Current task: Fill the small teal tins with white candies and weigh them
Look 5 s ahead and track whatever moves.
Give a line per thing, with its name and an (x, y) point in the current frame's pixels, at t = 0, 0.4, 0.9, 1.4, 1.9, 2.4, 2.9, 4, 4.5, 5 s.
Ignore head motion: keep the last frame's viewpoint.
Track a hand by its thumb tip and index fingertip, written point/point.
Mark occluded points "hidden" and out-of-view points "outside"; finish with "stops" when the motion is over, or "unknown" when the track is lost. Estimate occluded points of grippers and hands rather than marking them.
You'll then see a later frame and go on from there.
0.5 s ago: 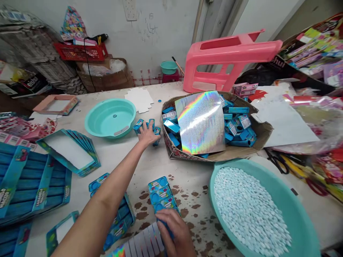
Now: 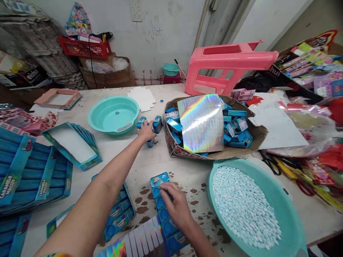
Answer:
pair of blue candy boxes: (141, 124) (141, 124) (148, 121) (145, 124) (145, 130) (117, 150) (64, 226) (47, 237) stops
pair of blue candy boxes: (151, 139) (155, 144) (149, 146) (151, 145) (150, 146) (152, 148) (149, 160) outside outside outside
teal cardboard display tray: (60, 223) (60, 223) (60, 223) (60, 223) (60, 223) (60, 223) (60, 223) (60, 223) (60, 223) outside
left hand: (157, 135)/(154, 122) (157, 149)/(156, 135) (153, 126)/(151, 122) (152, 134)/(148, 120) (151, 133)/(147, 121) (117, 159)/(109, 136) (54, 243)/(62, 212) outside outside outside
right hand: (163, 192)/(157, 189) (161, 164)/(163, 152) (155, 154)/(151, 138) (151, 155)/(157, 135) (151, 156)/(154, 135) (150, 155)/(151, 140) (136, 177)/(144, 152) outside outside outside

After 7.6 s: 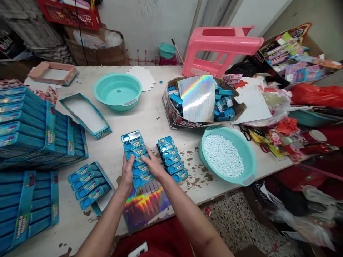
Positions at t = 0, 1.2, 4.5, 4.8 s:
holographic sticker sheet: (146, 205) (146, 205) (155, 199) (161, 210)
row of blue candy boxes: (137, 158) (172, 145) stops
left hand: (134, 156)/(132, 150) (171, 134)/(179, 131) (147, 186)/(143, 180) (148, 194)/(150, 191)
right hand: (142, 156)/(145, 145) (188, 140)/(186, 137) (193, 176)/(187, 174) (170, 202)/(165, 195)

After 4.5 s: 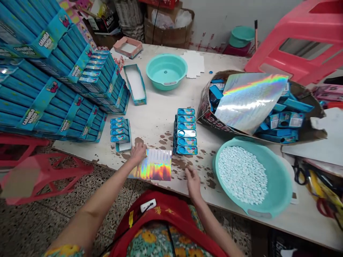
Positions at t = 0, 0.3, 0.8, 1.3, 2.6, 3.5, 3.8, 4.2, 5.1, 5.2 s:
holographic sticker sheet: (153, 164) (153, 173) (156, 172) (155, 170) (156, 167) (157, 169) (151, 168) (156, 166) stops
holographic sticker strip: hidden hidden hidden (158, 157) (183, 150) stops
holographic sticker strip: hidden hidden hidden hidden hidden hidden (158, 163) (171, 150) (184, 139) (183, 140)
left hand: (151, 152)/(151, 147) (149, 157)/(152, 157) (153, 155)/(154, 158) (153, 153)/(153, 155) (173, 152)/(176, 147) (148, 152)/(150, 154) (147, 149)/(150, 148) (170, 147)/(172, 147) (176, 137)/(178, 134) (174, 136)/(177, 134)
right hand: (190, 165)/(187, 163) (161, 170)/(160, 164) (159, 160)/(158, 154) (157, 165)/(157, 164) (189, 147)/(196, 145) (150, 164)/(150, 158) (155, 161)/(155, 164) (178, 149)/(178, 152) unknown

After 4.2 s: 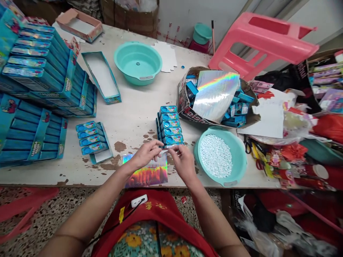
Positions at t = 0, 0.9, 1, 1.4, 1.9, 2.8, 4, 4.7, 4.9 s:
holographic sticker strip: (164, 151) (173, 138) (172, 138) (181, 134) (173, 140) stops
left hand: (162, 149)/(163, 148) (166, 137)/(167, 133) (164, 136)/(166, 133) (179, 131)/(182, 127) (173, 135)/(172, 132) (170, 147)/(166, 135) (128, 154)/(130, 153) (163, 129)/(166, 127) (164, 130)/(165, 126)

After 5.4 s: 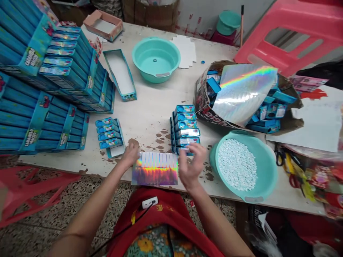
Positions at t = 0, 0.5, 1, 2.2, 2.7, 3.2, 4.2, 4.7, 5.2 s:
holographic sticker sheet: (155, 168) (153, 170) (148, 169) (155, 170) (152, 170) (150, 171) (157, 169) (157, 169) (151, 170)
left hand: (139, 153)/(140, 147) (136, 154)/(137, 154) (141, 151)/(143, 144) (151, 145)/(150, 143) (132, 156)/(133, 155) (130, 155)/(133, 154) (183, 114)/(179, 110) (176, 123)/(171, 124) (139, 160)/(139, 154)
right hand: (184, 152)/(186, 146) (139, 162)/(139, 152) (149, 161)/(149, 164) (199, 132)/(202, 126) (137, 162)/(135, 153) (137, 163)/(138, 165) (189, 114)/(190, 117) (190, 114)/(195, 114) (194, 130)/(198, 125)

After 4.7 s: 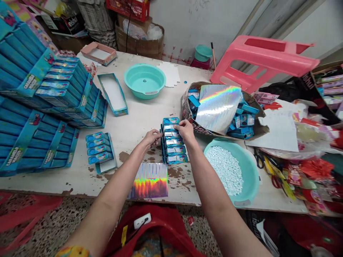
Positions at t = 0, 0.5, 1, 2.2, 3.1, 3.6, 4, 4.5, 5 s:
holographic sticker sheet: (148, 181) (143, 182) (139, 187) (127, 183) (128, 189) (137, 210) (151, 216) (153, 217) (144, 220)
left hand: (164, 133)/(160, 135) (130, 173)/(130, 166) (121, 179)/(124, 179) (104, 178)/(103, 178) (116, 178)/(114, 171) (146, 193)/(146, 191) (147, 197)/(147, 200) (129, 196)/(128, 199) (116, 197)/(117, 196)
right hand: (176, 125)/(179, 125) (178, 139)/(181, 134) unknown

